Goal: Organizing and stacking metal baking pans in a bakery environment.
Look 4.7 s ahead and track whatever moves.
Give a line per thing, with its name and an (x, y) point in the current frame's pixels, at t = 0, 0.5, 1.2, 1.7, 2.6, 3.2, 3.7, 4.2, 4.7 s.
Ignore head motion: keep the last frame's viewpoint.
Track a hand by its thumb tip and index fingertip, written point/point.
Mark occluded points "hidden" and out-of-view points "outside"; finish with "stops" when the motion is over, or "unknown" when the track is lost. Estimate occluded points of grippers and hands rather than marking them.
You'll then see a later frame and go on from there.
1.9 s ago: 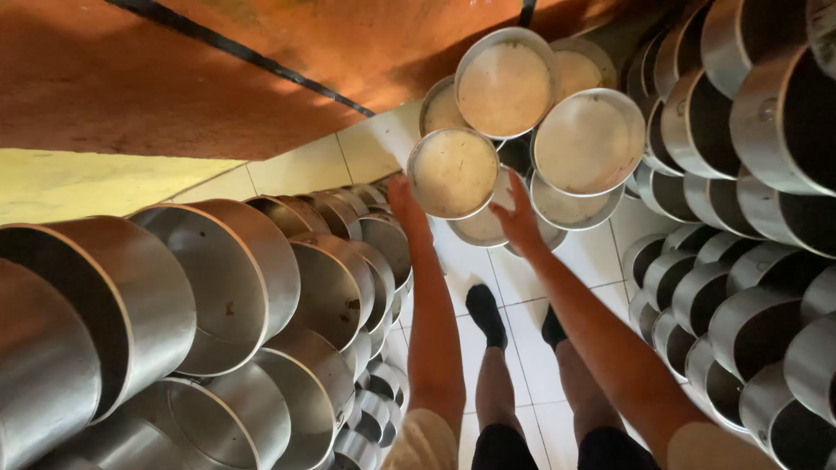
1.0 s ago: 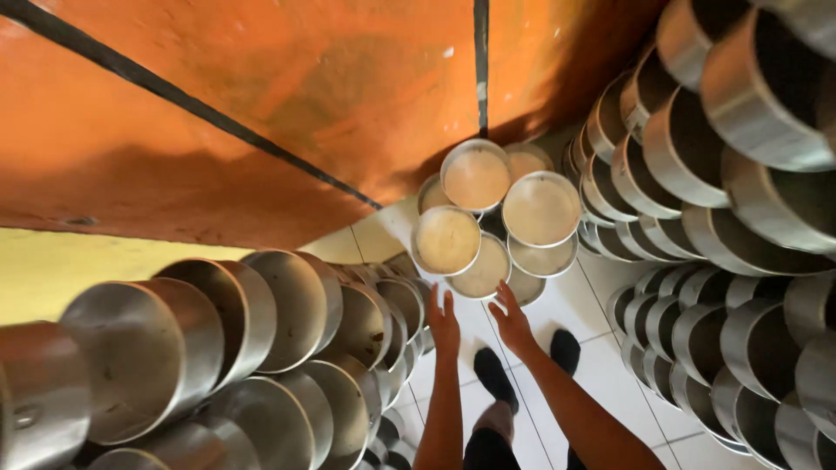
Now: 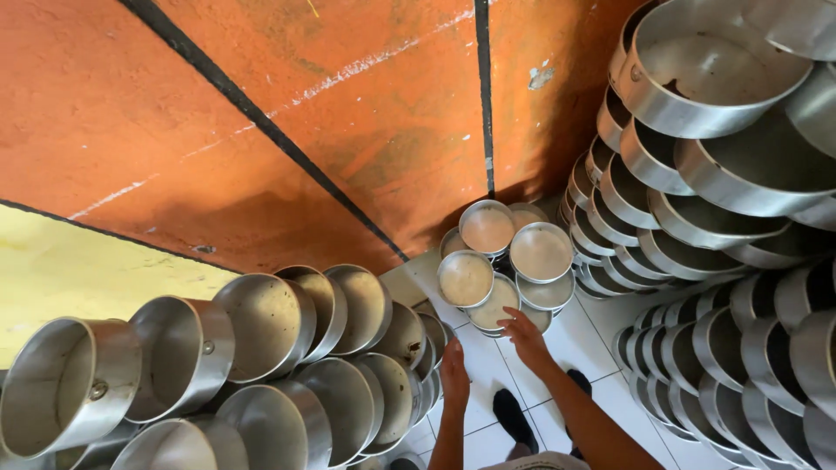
left hand: (457, 346)/(456, 336) (458, 343)/(461, 337) (427, 384)/(428, 367) (412, 445)/(416, 425) outside outside outside outside outside
right hand: (507, 326)/(502, 309) (517, 333)/(513, 316) (499, 328)/(488, 324) (502, 340)/(487, 341) (467, 385)/(455, 385) (433, 453)/(421, 448) (391, 459)/(380, 453) (326, 430)/(318, 425) (281, 418)/(273, 416)

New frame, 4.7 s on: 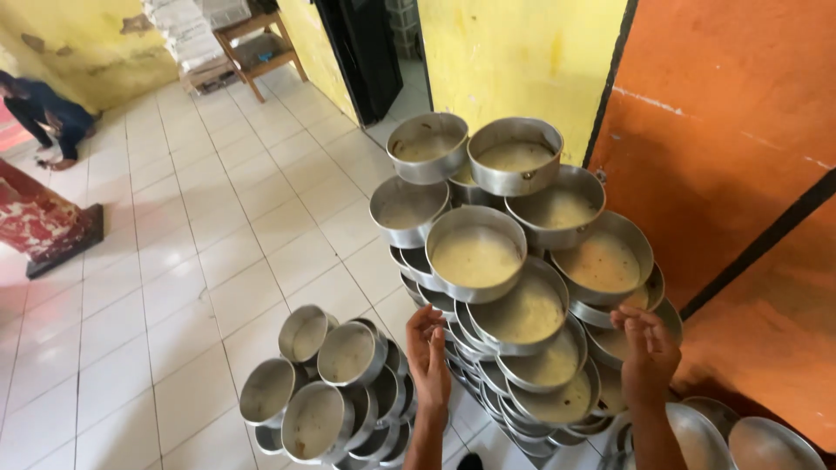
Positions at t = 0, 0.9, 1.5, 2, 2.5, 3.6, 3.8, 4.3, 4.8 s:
round aluminium baking pan with brown stains: (515, 155) (515, 155) (517, 152) (522, 157) (529, 188) (701, 332) (764, 384) outside outside
left hand: (438, 330)/(430, 309) (475, 158)/(464, 150) (495, 157)/(479, 147) (485, 155)/(466, 144) (478, 180)/(472, 169) (627, 286)/(640, 275) (688, 325)/(699, 310) outside outside
right hand: (631, 319)/(626, 311) (542, 153)/(564, 143) (538, 152)/(557, 152) (549, 158)/(558, 158) (565, 195)/(569, 185) (786, 386)/(790, 369) outside outside outside

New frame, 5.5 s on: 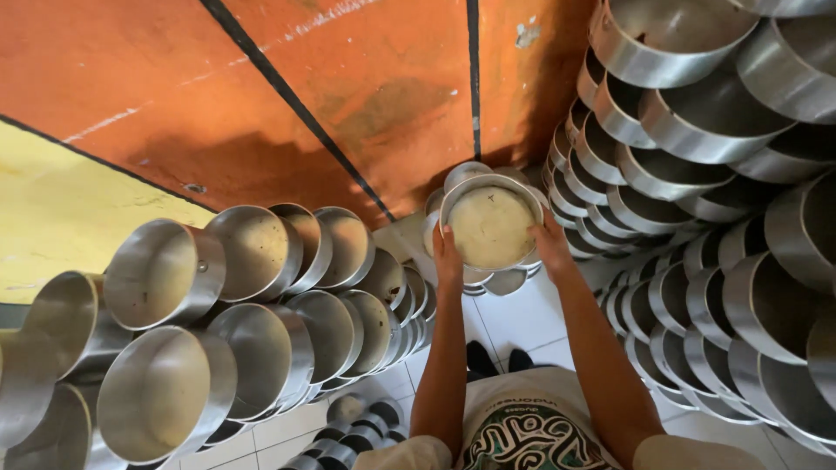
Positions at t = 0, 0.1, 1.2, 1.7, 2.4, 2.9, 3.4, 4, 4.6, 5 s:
round aluminium baking pan with brown stains: (491, 223) (491, 227) (499, 274) (502, 266) (504, 256) stops
left hand: (446, 228)/(446, 215) (445, 231)/(445, 219) (477, 269)/(453, 261) (476, 255)/(459, 254) (479, 252)/(462, 251) (467, 243)/(454, 223) (464, 229)/(459, 219) (464, 220)/(460, 205) (469, 219)/(452, 204) (474, 261)/(444, 245)
right hand: (531, 230)/(533, 200) (527, 234)/(532, 205) (509, 255)/(518, 240) (511, 244)/(524, 234) (515, 237)/(529, 227) (513, 228)/(513, 201) (516, 212)/(506, 197) (511, 201)/(506, 190) (510, 207)/(513, 188) (516, 248)/(532, 223)

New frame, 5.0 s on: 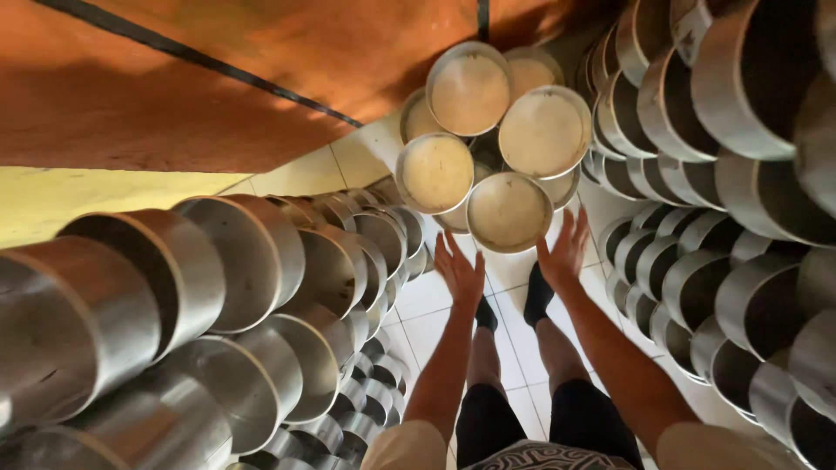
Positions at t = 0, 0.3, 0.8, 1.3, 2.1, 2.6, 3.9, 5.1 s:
left hand: (483, 252)/(444, 230) (479, 313)/(442, 284) (461, 349)/(444, 328) (419, 389)/(418, 398) (384, 424)/(392, 406) outside outside outside
right hand: (540, 237)/(568, 208) (577, 311)/(603, 283) (591, 339)/(613, 318) (604, 351)/(607, 349) (549, 321)/(541, 307) (470, 297)/(465, 289) (261, 436)/(256, 429) outside

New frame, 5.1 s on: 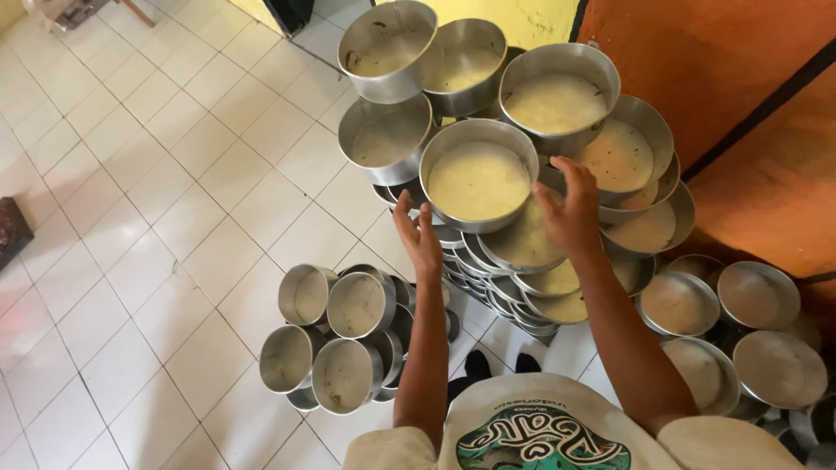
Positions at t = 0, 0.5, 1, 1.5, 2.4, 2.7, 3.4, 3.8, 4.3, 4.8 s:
round aluminium baking pan with pale bottom: (478, 174) (482, 180) (494, 189) (557, 210) (804, 335) outside outside outside outside outside
left hand: (423, 206)/(407, 190) (433, 206)/(427, 187) (438, 218)/(434, 198) (492, 225)/(487, 202) (725, 314)/(727, 287) (775, 341)/(774, 317) (808, 364)/(818, 343) (803, 360)/(805, 341) (814, 355)/(816, 338) (826, 357)/(827, 340)
right hand: (535, 185)/(555, 161) (513, 190)/(538, 164) (529, 207)/(549, 178) (597, 241)/(630, 211) outside outside outside outside outside outside

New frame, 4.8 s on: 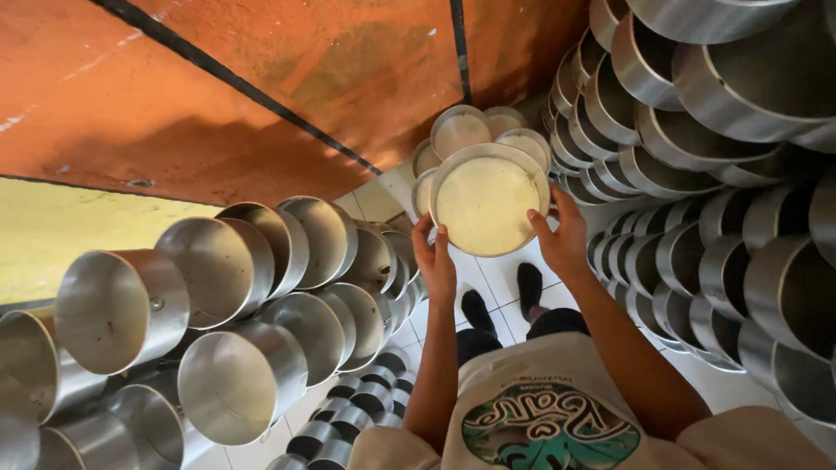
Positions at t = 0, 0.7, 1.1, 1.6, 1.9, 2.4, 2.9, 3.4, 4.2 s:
round aluminium baking pan with pale bottom: (489, 200) (503, 189) (499, 148) (502, 102) (502, 97) (500, 99) (499, 147) stops
left hand: (440, 228)/(432, 213) (470, 194)/(461, 183) (473, 152)/(461, 139) (480, 113)/(459, 98) (479, 112)/(459, 95) (475, 113)/(454, 101) (476, 149)/(454, 135) (481, 252)/(461, 234) (446, 376)/(430, 362)
right hand: (531, 213)/(547, 181) (534, 179)/(544, 157) (530, 144)/(542, 119) (529, 102)/(541, 77) (526, 101)/(538, 77) (523, 106)/(535, 81) (528, 154)/(540, 134) (533, 237)/(543, 217) (552, 319)/(555, 310)

